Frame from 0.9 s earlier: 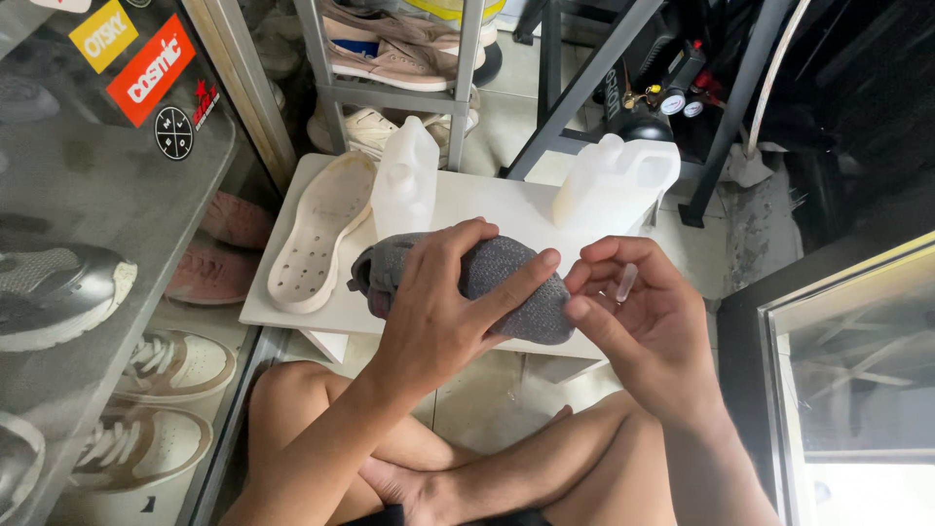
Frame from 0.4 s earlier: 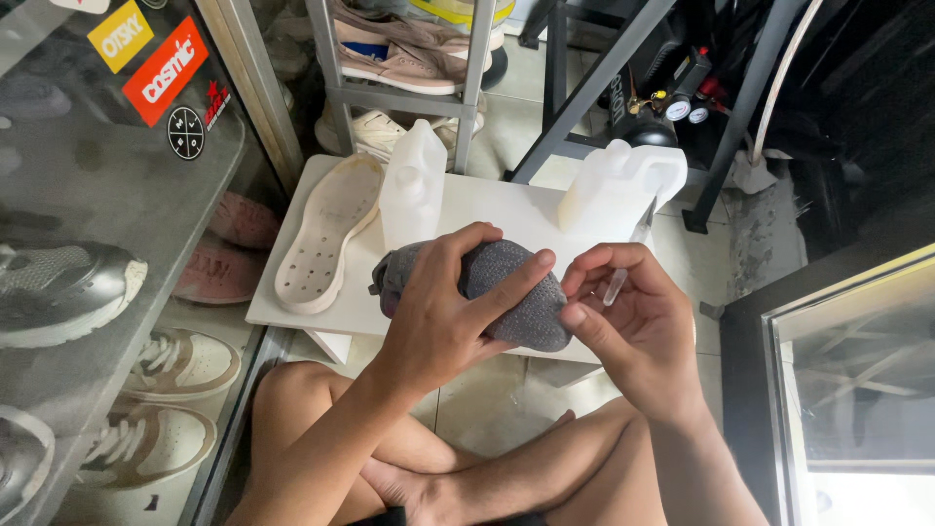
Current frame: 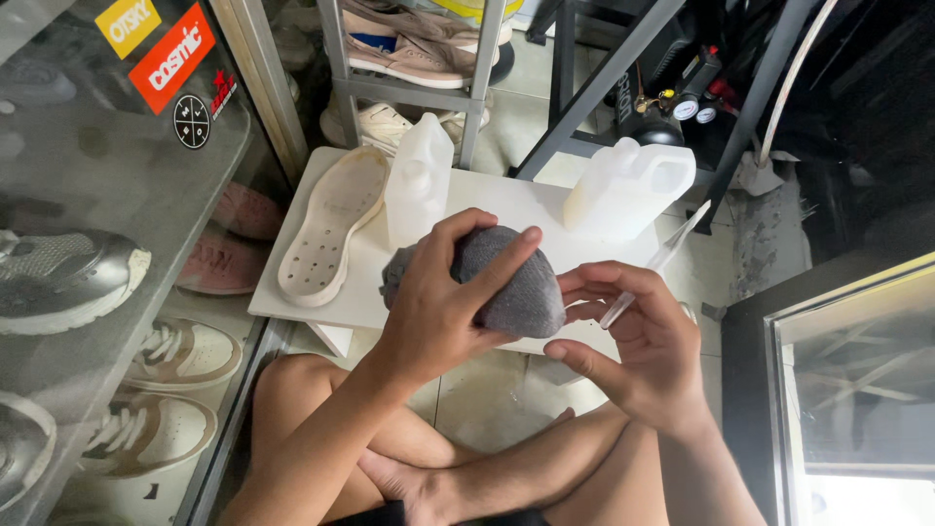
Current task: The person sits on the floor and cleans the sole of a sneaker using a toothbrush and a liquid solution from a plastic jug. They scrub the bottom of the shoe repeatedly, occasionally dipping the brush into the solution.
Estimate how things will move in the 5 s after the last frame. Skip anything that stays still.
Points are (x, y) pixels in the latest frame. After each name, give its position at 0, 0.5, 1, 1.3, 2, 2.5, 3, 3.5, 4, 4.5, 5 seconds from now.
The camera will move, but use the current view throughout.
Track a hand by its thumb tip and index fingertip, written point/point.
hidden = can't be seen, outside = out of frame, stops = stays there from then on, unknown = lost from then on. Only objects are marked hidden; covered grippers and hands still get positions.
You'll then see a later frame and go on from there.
gray knit shoe: (500, 285) (476, 327) (455, 338) (460, 363) (471, 407) (456, 357) (454, 381) (446, 358) (456, 382) (456, 385) (454, 367)
thin clear-handled brush: (654, 264) (619, 301) (578, 333) (622, 333) (604, 275) (453, 499) (569, 329) (481, 489) (548, 328) (558, 370) (534, 397)
left hand: (543, 324)/(535, 244) (469, 320)/(476, 206) (407, 274)/(489, 248) (420, 297)/(494, 303) (439, 347)/(511, 368) (412, 285)/(490, 292) (417, 317)/(485, 339) (395, 292)/(507, 280) (431, 330)/(511, 337) (427, 336)/(518, 340) (417, 324)/(511, 271)
right hand: (552, 365)/(589, 284) (510, 387)/(531, 299) (525, 395)/(505, 386) (688, 380)/(623, 302) (648, 296)/(607, 270) outside (597, 388)/(591, 374) outside/(517, 519) (576, 383)/(559, 350) (592, 390)/(563, 367) (557, 448)/(542, 411)

